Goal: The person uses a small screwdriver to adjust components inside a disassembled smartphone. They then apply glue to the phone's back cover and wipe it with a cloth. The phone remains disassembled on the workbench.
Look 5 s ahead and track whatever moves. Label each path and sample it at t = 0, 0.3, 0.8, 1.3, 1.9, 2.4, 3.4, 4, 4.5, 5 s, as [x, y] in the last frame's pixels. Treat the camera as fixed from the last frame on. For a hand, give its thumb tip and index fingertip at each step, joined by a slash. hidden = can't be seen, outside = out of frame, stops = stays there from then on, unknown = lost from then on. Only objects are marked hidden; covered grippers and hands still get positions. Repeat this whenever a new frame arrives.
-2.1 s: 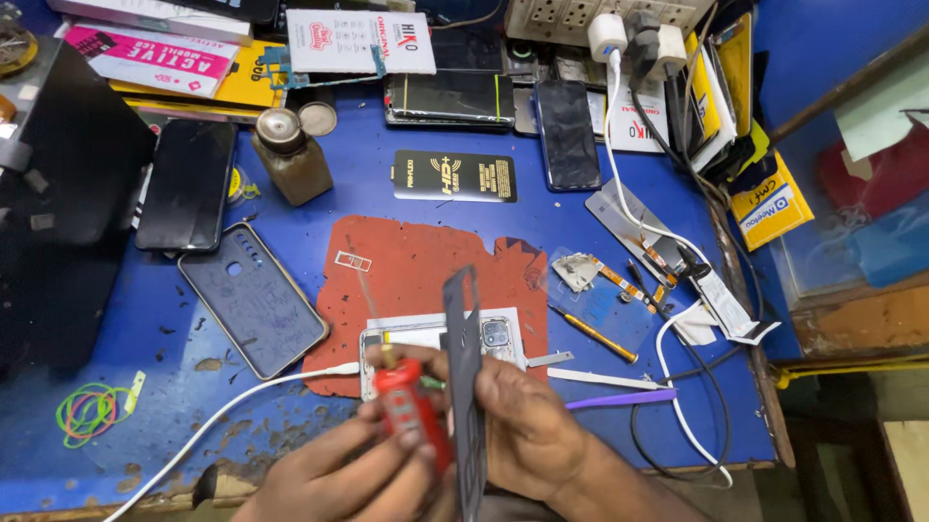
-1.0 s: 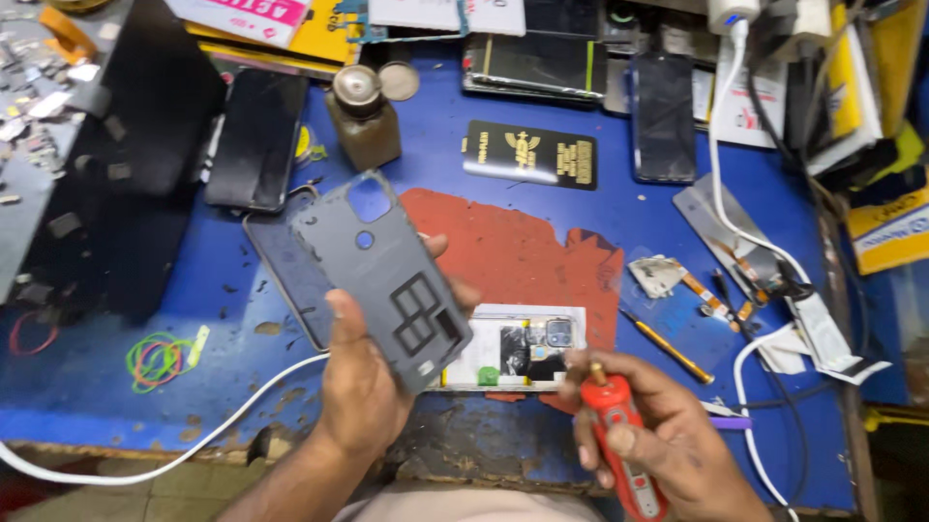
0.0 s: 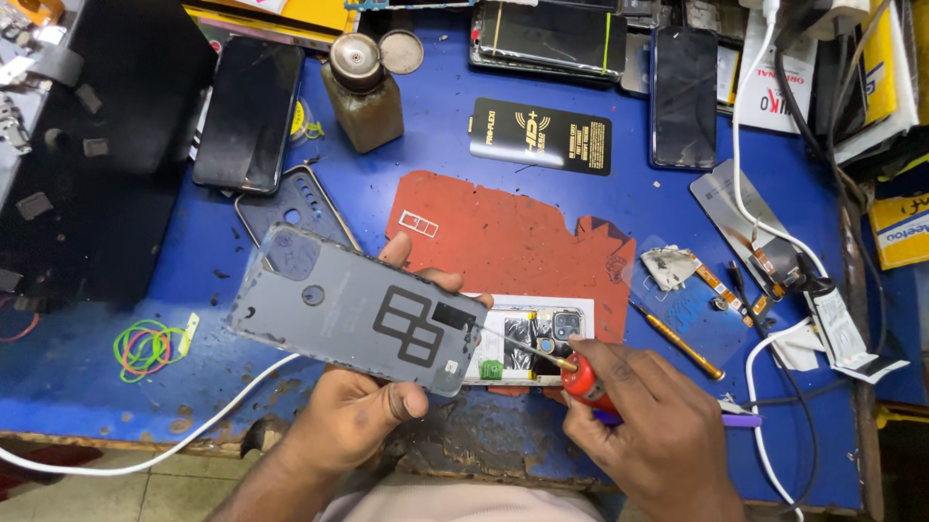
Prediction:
gray phone back cover: [359, 309] [359, 312] [360, 316] [363, 317] [362, 317] [351, 313] [376, 336] stops
red electric screwdriver-like tool: [591, 386] [588, 395] [584, 396] [578, 395] [574, 405] [575, 412] [571, 381] [567, 382] [577, 388] [575, 390]
left hand: [418, 401]/[399, 245] [418, 404]/[398, 250] [420, 411]/[398, 252] [421, 418]/[404, 255] [418, 416]/[401, 252] [417, 413]/[394, 251] [435, 434]/[432, 285] [433, 428]/[436, 289] [423, 423]/[424, 279] [428, 433]/[430, 284]
right hand: [574, 396]/[584, 340] [576, 406]/[583, 348] [573, 407]/[575, 347] [569, 409]/[570, 351] [568, 418]/[566, 359] [569, 424]/[567, 364] [556, 394]/[568, 336] [557, 397]/[563, 337] [564, 402]/[574, 342] [561, 406]/[569, 344]

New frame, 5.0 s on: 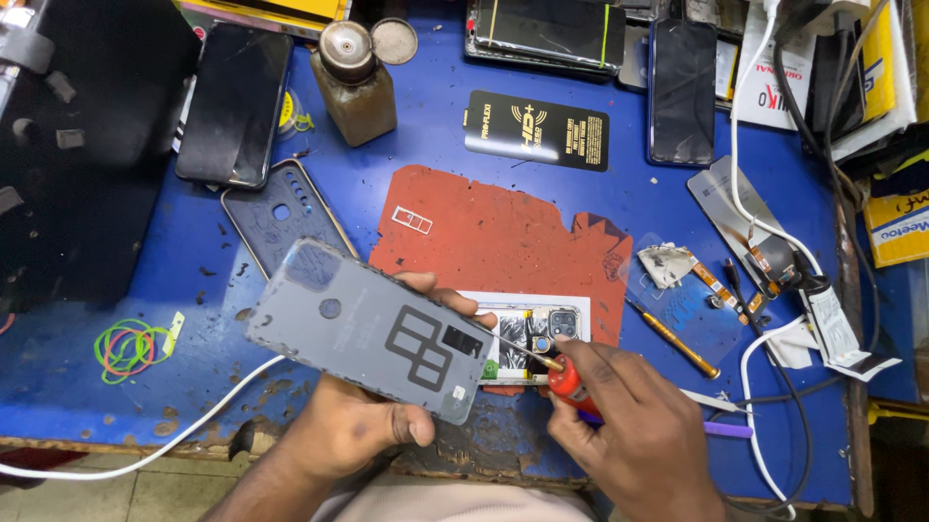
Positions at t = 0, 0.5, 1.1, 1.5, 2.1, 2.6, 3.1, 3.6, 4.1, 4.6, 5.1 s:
gray phone back cover: [370, 329] [384, 339] [488, 389] [448, 277] [394, 283] [387, 286] [381, 285] [378, 286] [388, 279] [400, 289] [394, 295]
red electric screwdriver-like tool: [572, 386] [543, 375] [641, 373] [571, 397] [510, 415] [510, 419] [512, 423] [513, 428] [540, 413] [477, 413] [466, 427]
left hand: [426, 431]/[426, 280] [437, 445]/[444, 293] [457, 415]/[485, 418] [364, 347]/[426, 219] [255, 279]/[405, 199] [249, 285]/[400, 209] [238, 285]/[388, 209] [231, 282]/[380, 198] [235, 281]/[389, 185] [263, 277]/[387, 166] [251, 291]/[378, 178]
right hand: [557, 401]/[566, 340] [532, 385]/[543, 326] [639, 411]/[607, 338] [571, 405]/[536, 334] [498, 425]/[504, 362] [506, 440]/[501, 369] [504, 450]/[504, 375] [508, 451]/[507, 375] [515, 428]/[523, 358] [470, 431]/[475, 355] [461, 444]/[468, 367]

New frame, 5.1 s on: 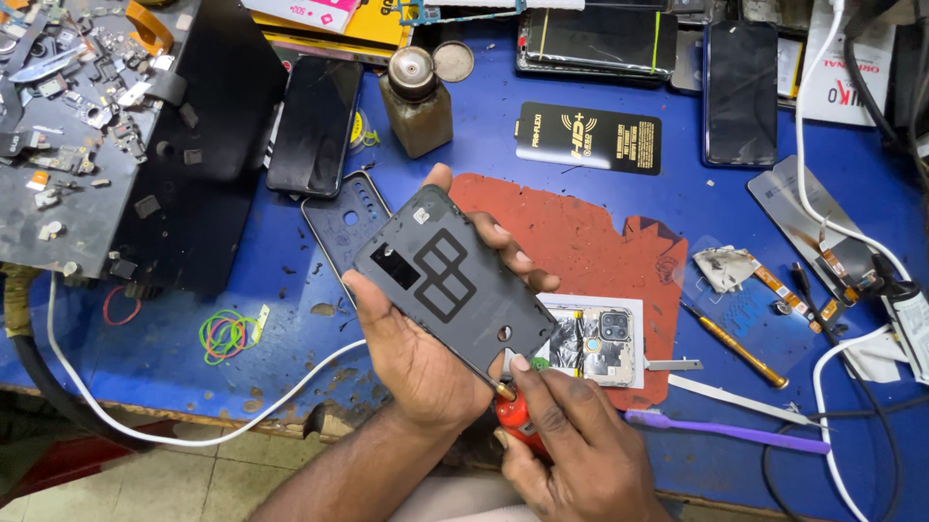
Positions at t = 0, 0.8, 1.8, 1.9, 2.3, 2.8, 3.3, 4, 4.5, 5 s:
gray phone back cover: [456, 287] [457, 289] [477, 300] [481, 304] [494, 310] [510, 342] [490, 359] [497, 386] [511, 376] [506, 339]
red electric screwdriver-like tool: [521, 419] [529, 418] [524, 413] [527, 404] [519, 405] [607, 359] [706, 339] [789, 326] [783, 328] [687, 358]
left hand: [336, 279]/[442, 182] [338, 277]/[442, 187] [377, 306]/[458, 196] [381, 309]/[459, 193] [394, 314]/[473, 194] [417, 292]/[512, 218] [489, 271]/[561, 324] [580, 311]/[567, 394] [593, 292]/[592, 374] [545, 239]/[575, 310]
right hand: [515, 437]/[523, 361] [519, 439]/[532, 360] [512, 433]/[531, 351] [513, 428]/[533, 347] [509, 425]/[525, 340] [590, 375]/[610, 296] [703, 364]/[690, 293] [693, 390]/[652, 338] [671, 384]/[639, 344] [687, 377]/[676, 315]

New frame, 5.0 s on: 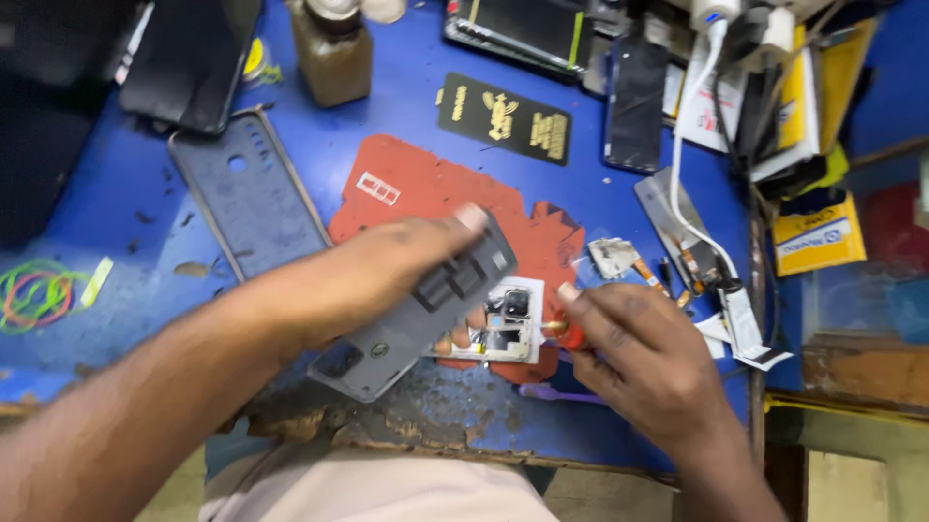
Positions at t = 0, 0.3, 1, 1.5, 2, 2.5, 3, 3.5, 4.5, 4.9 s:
gray phone back cover: [414, 310] [421, 238] [418, 263] [419, 270] [405, 260] [410, 266] [390, 254] [371, 262] [381, 248] [386, 249]
red electric screwdriver-like tool: [578, 334] [540, 368] [523, 322] [522, 321] [525, 334] [528, 340] [551, 340] [502, 343] [535, 344] [535, 345]
left hand: [463, 210]/[483, 286] [437, 227]/[440, 144] [440, 279]/[464, 220] [440, 285]/[462, 225] [427, 279]/[445, 214] [427, 285]/[448, 213] [412, 271]/[435, 198] [444, 300]/[460, 225] [443, 294]/[460, 235] [447, 297]/[462, 238]
right hand: [575, 351]/[573, 294] [527, 375]/[532, 311] [512, 335]/[531, 276] [513, 332]/[527, 278] [515, 349]/[532, 291] [518, 350]/[534, 295] [530, 352]/[547, 297] [487, 370]/[491, 302] [529, 351]/[544, 299] [531, 354]/[546, 301]

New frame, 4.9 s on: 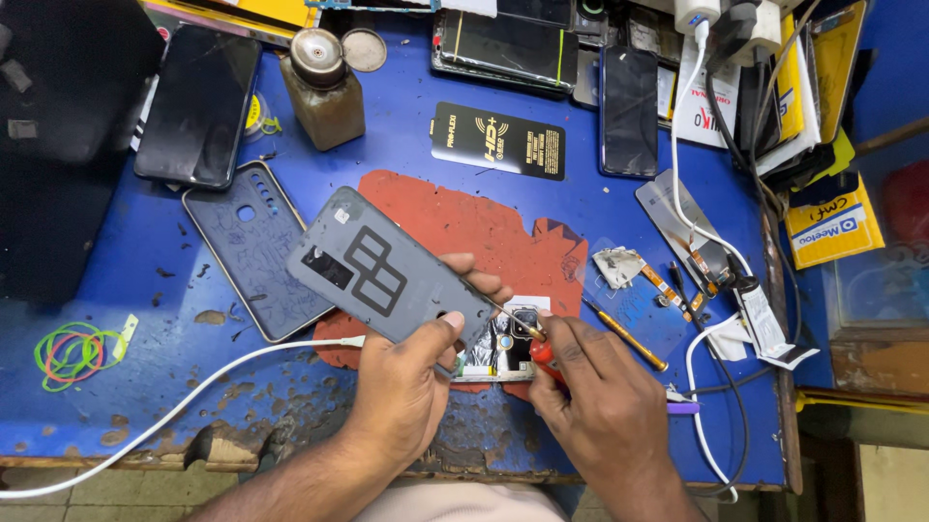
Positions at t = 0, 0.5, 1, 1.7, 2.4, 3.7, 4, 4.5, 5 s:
gray phone back cover: [392, 278] [392, 274] [380, 271] [373, 271] [374, 274] [391, 284] [401, 293] [392, 282] [382, 283]
red electric screwdriver-like tool: [547, 360] [552, 361] [554, 369] [558, 376] [557, 378] [552, 371] [547, 368] [547, 382] [558, 377]
left hand: [454, 320]/[466, 261] [453, 318]/[467, 260] [447, 314]/[458, 254] [441, 311]/[446, 250] [442, 317]/[447, 254] [456, 330]/[464, 265] [466, 337]/[475, 270] [459, 332]/[470, 262] [451, 327]/[457, 256]
right hand: [545, 368]/[554, 315] [547, 374]/[560, 318] [545, 379]/[556, 325] [549, 385]/[561, 331] [547, 391]/[558, 335] [544, 381]/[556, 324] [540, 378]/[552, 323] [539, 390]/[550, 337] [547, 390]/[560, 333]

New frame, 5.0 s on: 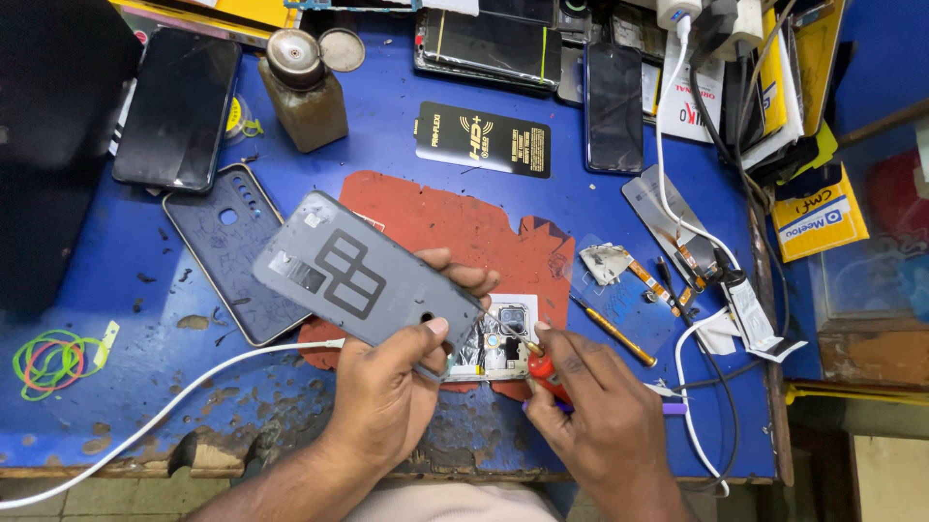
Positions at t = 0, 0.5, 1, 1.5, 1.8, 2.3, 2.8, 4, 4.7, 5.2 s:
gray phone back cover: [367, 283] [354, 280] [354, 280] [356, 281] [354, 280] [358, 278] [393, 299] [356, 281] stops
red electric screwdriver-like tool: [547, 374] [549, 379] [548, 380] [544, 384] [544, 384] [543, 384] [525, 361] [550, 376] [551, 378] [544, 388]
left hand: [437, 326]/[444, 255] [426, 322]/[429, 252] [426, 324]/[430, 254] [425, 323]/[430, 255] [424, 323]/[429, 255] [430, 325]/[438, 254] [456, 348]/[473, 277] [428, 326]/[435, 251] stops
right hand: [537, 387]/[549, 330] [540, 395]/[553, 334] [538, 395]/[548, 335] [534, 399]/[545, 339] [534, 401]/[545, 340] [532, 394]/[545, 337] [519, 370]/[531, 314] [538, 391]/[549, 332] [538, 395]/[552, 333] [536, 401]/[544, 341]

